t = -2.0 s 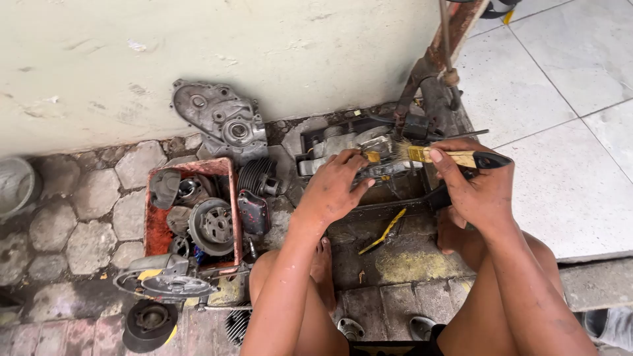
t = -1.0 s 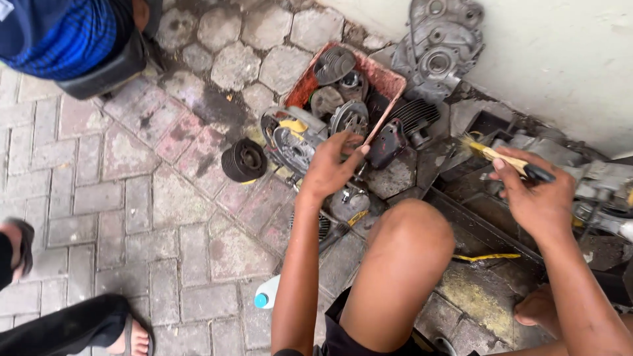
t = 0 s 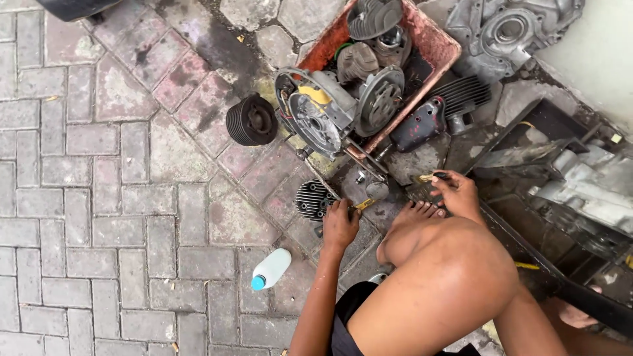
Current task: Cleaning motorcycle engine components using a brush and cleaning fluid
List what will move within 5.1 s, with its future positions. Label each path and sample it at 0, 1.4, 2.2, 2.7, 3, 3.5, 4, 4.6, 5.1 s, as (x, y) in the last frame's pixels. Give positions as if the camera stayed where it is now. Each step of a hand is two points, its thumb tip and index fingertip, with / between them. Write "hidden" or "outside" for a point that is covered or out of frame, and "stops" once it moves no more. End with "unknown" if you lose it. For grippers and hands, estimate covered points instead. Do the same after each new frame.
wooden-handled paintbrush: (432, 178) (398, 147) stops
plastic bottle with blue cap: (272, 269) (272, 269) (263, 271) (253, 228) (326, 167) outside outside outside outside
left hand: (359, 213)/(351, 207) (262, 227)/(256, 222) (261, 278)/(247, 264) (252, 234)/(239, 223) (353, 196)/(344, 158) unknown
right hand: (433, 181)/(432, 174) (377, 131)/(370, 120) (258, 236)/(259, 226) (290, 183)/(286, 172) (433, 137)/(441, 86) outside outside outside outside

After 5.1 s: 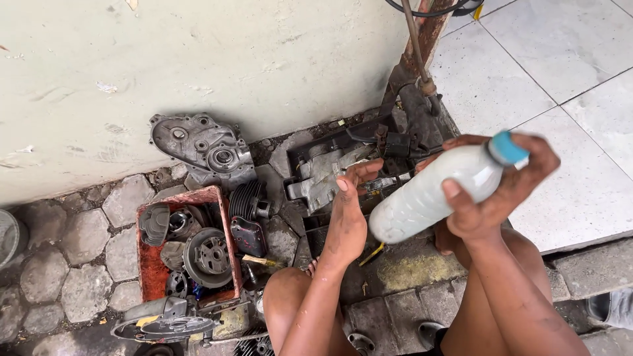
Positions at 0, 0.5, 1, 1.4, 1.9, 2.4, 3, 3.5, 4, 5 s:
plastic bottle with blue cap: (440, 193) (464, 176) (458, 169) (446, 190) (450, 183) (454, 172) (423, 279) (423, 285) (416, 275) (416, 280)
left hand: (339, 182)/(381, 167) (312, 184)/(365, 171) (322, 184)/(367, 176) (323, 183)/(366, 172) (328, 193)/(362, 182) (331, 194)/(360, 183) (361, 196)/(349, 191) (356, 221)/(341, 207) (357, 221)/(343, 207) (361, 228)/(349, 212)
right hand: (453, 179)/(515, 141) (484, 163)/(561, 122) (513, 122)/(512, 124) (480, 128)/(447, 131) (488, 122)/(468, 125) (478, 125)/(525, 100) (388, 247)/(383, 207) (389, 247)/(393, 224) (383, 251)/(382, 219) (381, 242)/(392, 217)

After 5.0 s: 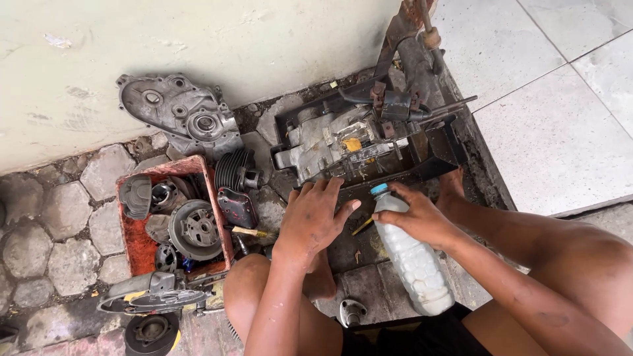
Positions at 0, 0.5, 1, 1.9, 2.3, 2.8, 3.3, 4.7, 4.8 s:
plastic bottle with blue cap: (411, 252) (421, 247) (393, 260) (425, 235) (420, 243) (417, 226) (417, 239) (406, 247) (403, 249)
left hand: (354, 201)/(341, 183) (350, 212)/(336, 193) (341, 233)/(326, 216) (337, 226)/(322, 208) (344, 234)/(331, 211) (351, 231)/(338, 209) (358, 230)/(345, 207) (335, 230)/(324, 209) (333, 228)/(321, 209)
right hand: (375, 214)/(387, 187) (394, 194)/(391, 195) (364, 232)/(374, 211) (400, 201)/(402, 205) (398, 215)/(400, 217) (395, 198)/(402, 198) (382, 213)/(394, 198) (370, 236)/(389, 216) (371, 237)/(388, 218)

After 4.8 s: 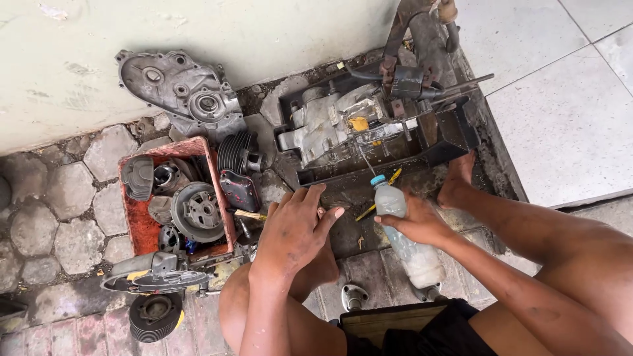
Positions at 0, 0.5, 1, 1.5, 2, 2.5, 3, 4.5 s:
plastic bottle with blue cap: (408, 233) (411, 222) (386, 235) (391, 246) (386, 223) (388, 224) (398, 206) (452, 186)
left hand: (335, 209)/(323, 189) (340, 208)/(328, 187) (333, 212)/(319, 193) (326, 213)/(315, 194) (328, 213)/(316, 193) (333, 211)/(319, 190) (343, 214)/(329, 193) (389, 228)/(356, 189)
right hand: (375, 220)/(393, 202) (381, 206)/(401, 190) (354, 225)/(369, 202) (357, 241)/(369, 213) (359, 220)/(374, 192) (361, 220)/(376, 188) (376, 218)/(408, 149) (454, 165)/(530, 92)

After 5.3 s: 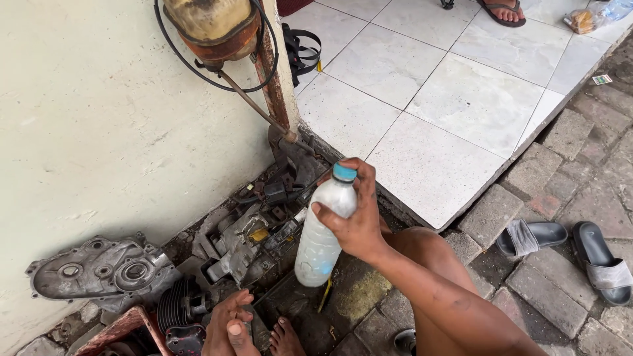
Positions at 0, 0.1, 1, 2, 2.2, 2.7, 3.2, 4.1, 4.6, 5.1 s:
plastic bottle with blue cap: (325, 229) (319, 245) (318, 239) (306, 254) (307, 253) (328, 233) (328, 217) (341, 338) (332, 324) (331, 345)
left hand: (239, 316)/(241, 290) (245, 319)/(249, 296) (296, 315)/(286, 285) (298, 322)/(282, 313) (303, 319)/(286, 304) (286, 322)/(268, 309) (259, 332)/(242, 321) (263, 327)/(245, 313) (264, 333)/(247, 323) (258, 324)/(246, 316)
right hand: (315, 205)/(342, 168) (318, 196)/(336, 169) (328, 188)/(341, 169) (293, 244)/(320, 201) (297, 241)/(320, 209) (328, 182)/(330, 181) (321, 167)/(333, 157) (305, 315)/(284, 284) (297, 289)/(286, 263) (291, 338)/(276, 297)

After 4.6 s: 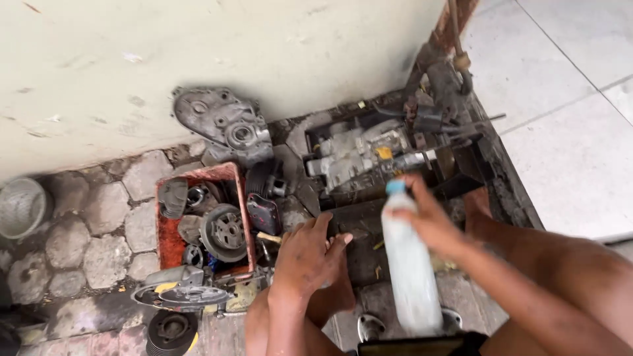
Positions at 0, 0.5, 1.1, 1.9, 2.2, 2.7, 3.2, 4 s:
plastic bottle with blue cap: (409, 262) (403, 280) (401, 271) (400, 263) (417, 258) (408, 261) (404, 263) (401, 271)
right hand: (390, 215)/(388, 185) (367, 252)/(366, 211) (373, 238)/(364, 203) (391, 263)/(389, 230) (398, 194)/(398, 179) (379, 211)/(384, 175) (377, 213)/(381, 180) (364, 231)/(371, 200)

